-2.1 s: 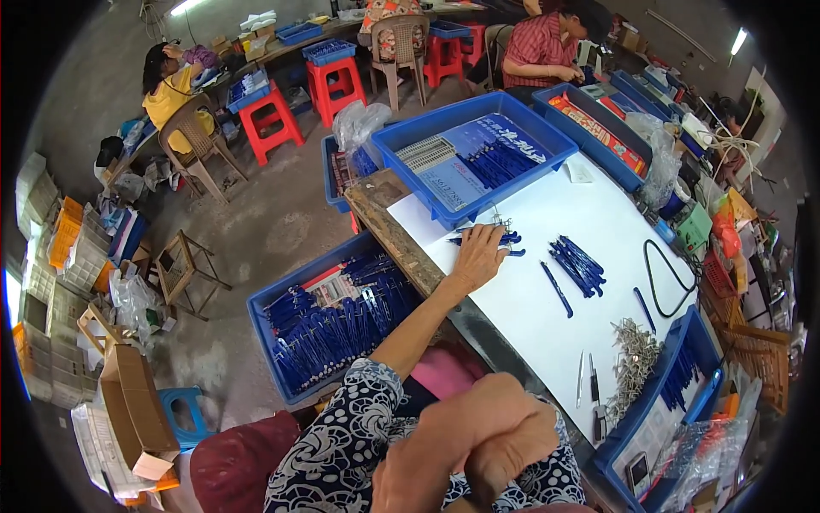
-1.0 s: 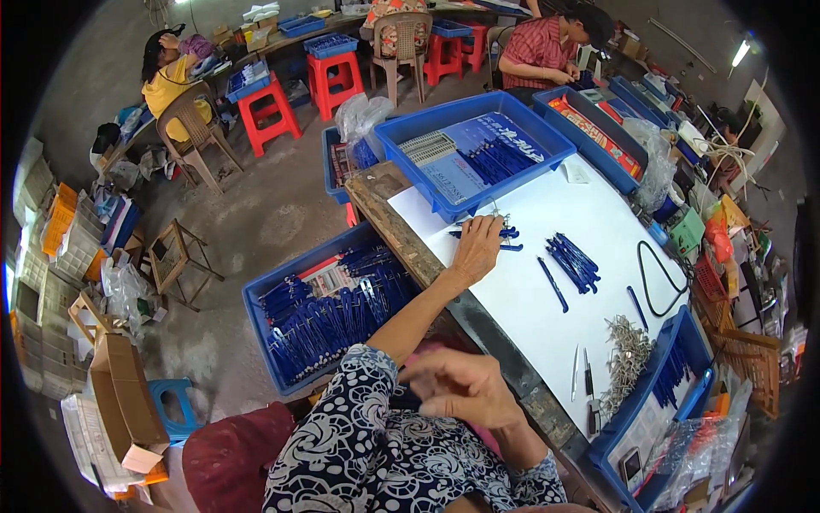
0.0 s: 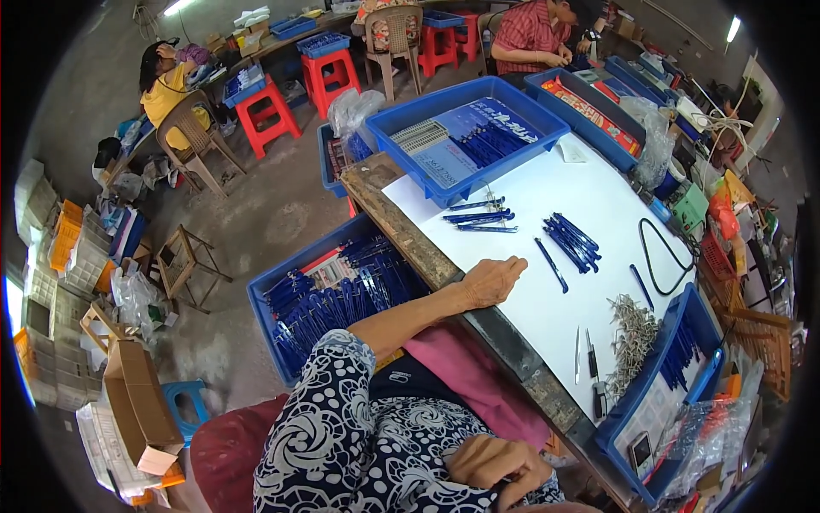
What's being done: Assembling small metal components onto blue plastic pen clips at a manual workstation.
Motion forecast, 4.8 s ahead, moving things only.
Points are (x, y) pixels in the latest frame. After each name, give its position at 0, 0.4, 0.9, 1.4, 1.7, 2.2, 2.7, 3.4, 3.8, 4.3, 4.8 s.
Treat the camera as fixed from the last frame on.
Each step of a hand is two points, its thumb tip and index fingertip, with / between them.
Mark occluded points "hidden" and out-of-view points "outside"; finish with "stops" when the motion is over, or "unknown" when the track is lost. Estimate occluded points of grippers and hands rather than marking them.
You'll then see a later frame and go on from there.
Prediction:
left hand: (515, 279)/(516, 270) (513, 277)/(516, 269) (513, 279)/(517, 269) (509, 279)/(514, 269) (508, 285)/(520, 271) (500, 289)/(513, 279) (502, 288)/(510, 279) (513, 284)/(515, 276) stops
right hand: outside/(419, 504) outside (485, 496)/(458, 483) (439, 461)/(416, 447) (460, 429)/(450, 414) (523, 324)/(520, 323) (519, 324)/(518, 324) (525, 312)/(526, 314) (526, 308)/(526, 310) (523, 311)/(525, 311) (519, 314)/(521, 313)

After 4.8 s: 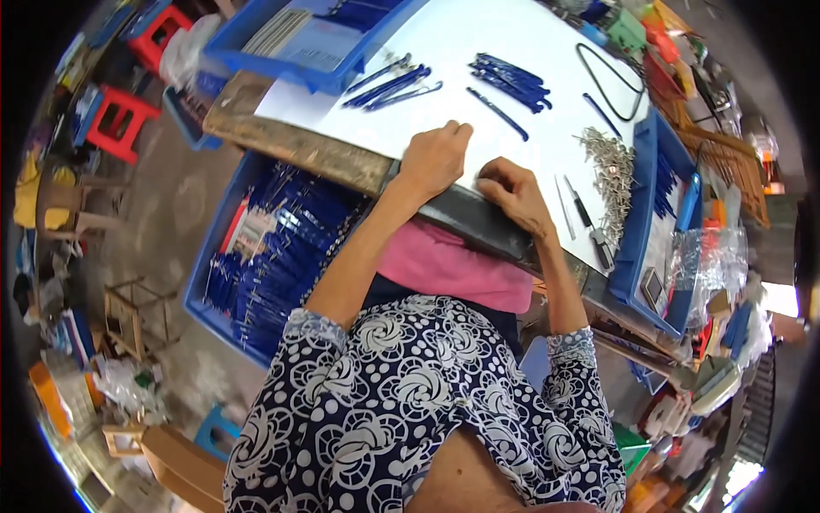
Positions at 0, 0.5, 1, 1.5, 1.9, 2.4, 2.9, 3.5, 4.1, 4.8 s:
left hand: (459, 145)/(462, 139) (457, 148)/(460, 143) (458, 147)/(459, 142) (459, 146)/(460, 142) (457, 143)/(458, 141) (458, 140)/(457, 139) (458, 141)/(457, 139) (457, 147)/(457, 143) (454, 149)/(456, 144) (487, 117)/(493, 112)

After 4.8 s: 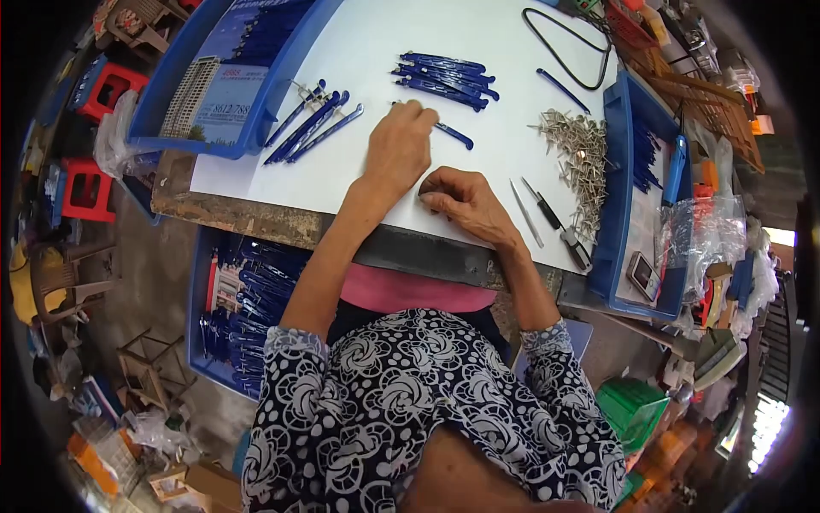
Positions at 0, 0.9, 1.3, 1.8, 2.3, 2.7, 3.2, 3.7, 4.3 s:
blue plastic pen clip: (438, 126) (431, 129) (455, 117) (459, 167) (457, 172) (463, 174) (468, 179) (474, 181) (475, 179)
slim pointed metal tool: (527, 213) (527, 213) (527, 213) (522, 204) (519, 203) (518, 190) (505, 183) (509, 190) (500, 192)
left hand: (423, 128)/(429, 121) (438, 132)/(447, 123) (451, 125)/(457, 112) (461, 147)/(475, 144) (455, 144)/(472, 148) (466, 151)/(481, 153) (479, 163)/(483, 161) (486, 176)/(488, 173) (480, 169)/(481, 166)
right hand: (425, 200)/(424, 198) (462, 246)/(461, 241) (529, 214)/(534, 203) (526, 215)/(529, 202) (523, 214)/(525, 199) (516, 192)/(521, 184) (508, 190)/(507, 180) (511, 195)/(509, 186) (493, 194)/(492, 186)

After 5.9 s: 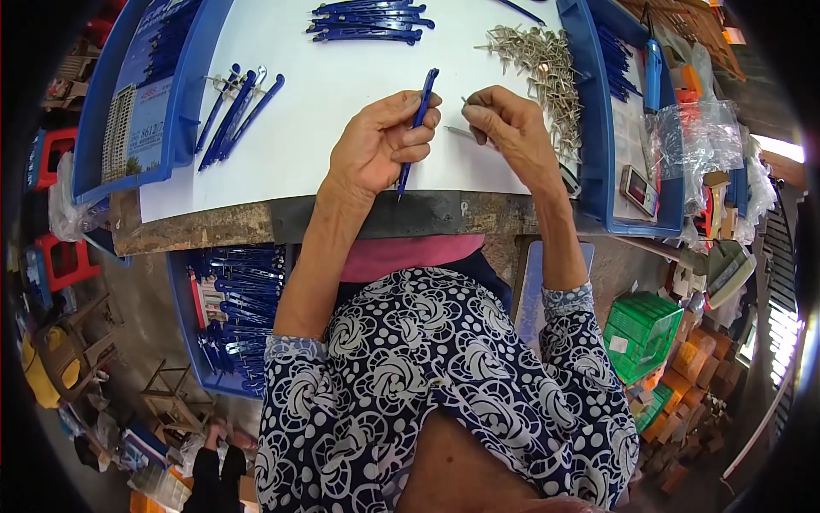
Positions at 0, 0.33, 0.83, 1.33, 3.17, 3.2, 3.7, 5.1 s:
blue plastic pen clip: (415, 130) (422, 132) (427, 136) (430, 139) (431, 122) (432, 122) stops
small metal pin: (468, 104) (459, 115) (458, 120) (459, 125) (453, 130) (454, 129) (463, 122) (458, 129)
left hand: (408, 99)/(435, 101) (420, 103)/(439, 106) (432, 108)/(444, 111) (438, 109)/(447, 118) (453, 122)/(452, 118) (452, 122)/(452, 120) (459, 117)/(458, 113) (452, 120)/(455, 126)
right hand: (472, 105)/(470, 108) (465, 124)/(452, 119) (466, 127)/(456, 132) (471, 127)/(461, 136) (459, 137)/(459, 123) (460, 137)/(460, 123) (465, 128)/(470, 113) (467, 132)/(447, 147)

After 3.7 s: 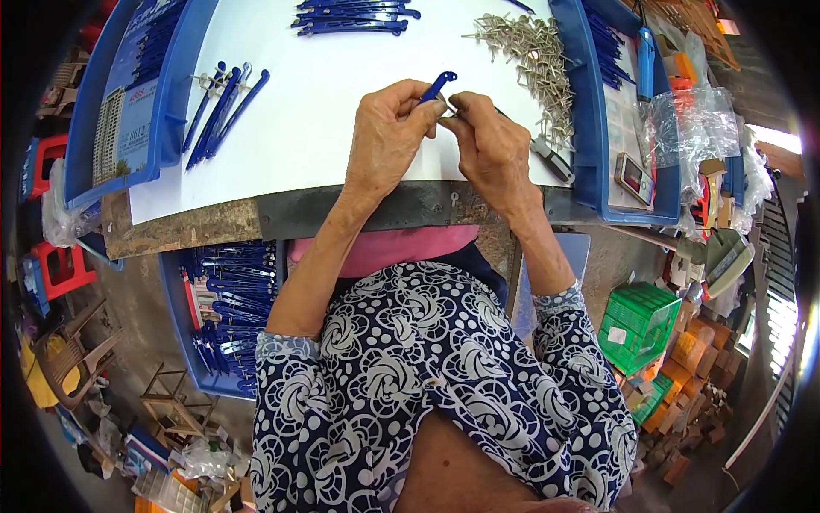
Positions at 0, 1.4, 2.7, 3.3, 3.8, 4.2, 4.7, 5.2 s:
blue plastic pen clip: (423, 104) (420, 105) (424, 125) (425, 120) (428, 105) (431, 107) (435, 110) (432, 103)
small metal pin: (450, 110) (444, 118) (460, 114) (465, 121) (456, 123) (452, 120) (457, 131) (456, 129)
left hand: (445, 106)/(444, 102) (438, 108)/(441, 114) (439, 103)/(447, 110) (442, 104)/(454, 108) (444, 108)/(451, 111) (447, 111)/(450, 117) (447, 115)/(448, 121) (446, 108)/(454, 102)
right hand: (452, 117)/(456, 101) (453, 120)/(433, 136) (449, 120)/(454, 98) (448, 123)/(454, 101) (477, 114)/(448, 136) (450, 125)/(446, 128) (466, 121)/(444, 135) (467, 115)/(452, 128)

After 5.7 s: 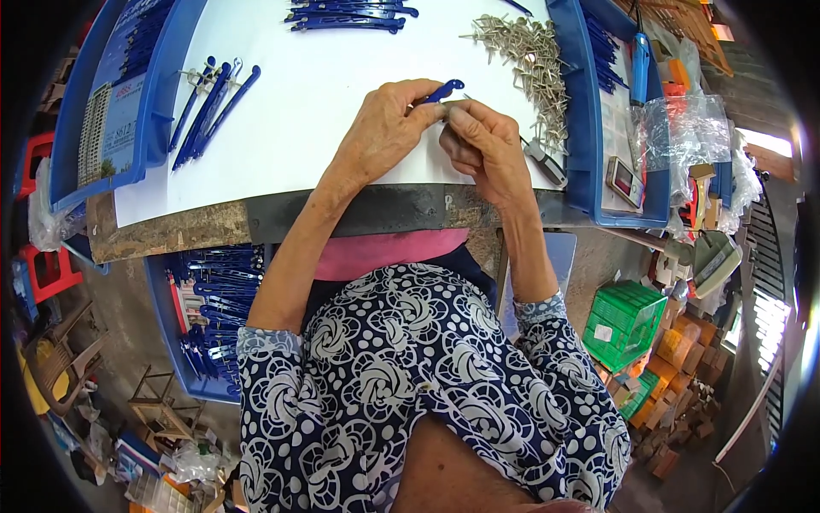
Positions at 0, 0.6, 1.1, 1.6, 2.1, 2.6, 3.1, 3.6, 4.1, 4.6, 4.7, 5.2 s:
blue plastic pen clip: (424, 103) (427, 110) (428, 108) (456, 99) (455, 93) (419, 126) (447, 78) (447, 112) (435, 99) (434, 111) stops
small metal pin: (447, 114) (447, 116) (449, 108) (467, 93) (490, 74) (427, 150) (431, 124) (479, 89) (453, 104) (445, 114) (444, 115) (449, 127)
left hand: (441, 106)/(441, 94) (432, 108)/(438, 106) (434, 101)/(443, 98) (443, 82)/(465, 82) (455, 77)/(461, 43) (456, 52)/(457, 20) (449, 45)/(451, 10) (448, 95)/(456, 88) (441, 108)/(438, 104) (434, 122)/(439, 116) (433, 122)/(438, 115) (432, 126)/(439, 125)
right hand: (458, 109)/(440, 118) (448, 121)/(447, 115) (460, 112)/(440, 124) (457, 112)/(453, 117) (491, 88)/(481, 91) (439, 154)/(438, 153) (439, 126)/(434, 129) (473, 101)/(471, 94) (454, 110)/(443, 107) (451, 112)/(438, 111) (448, 112)/(435, 111) (462, 131)/(437, 141)

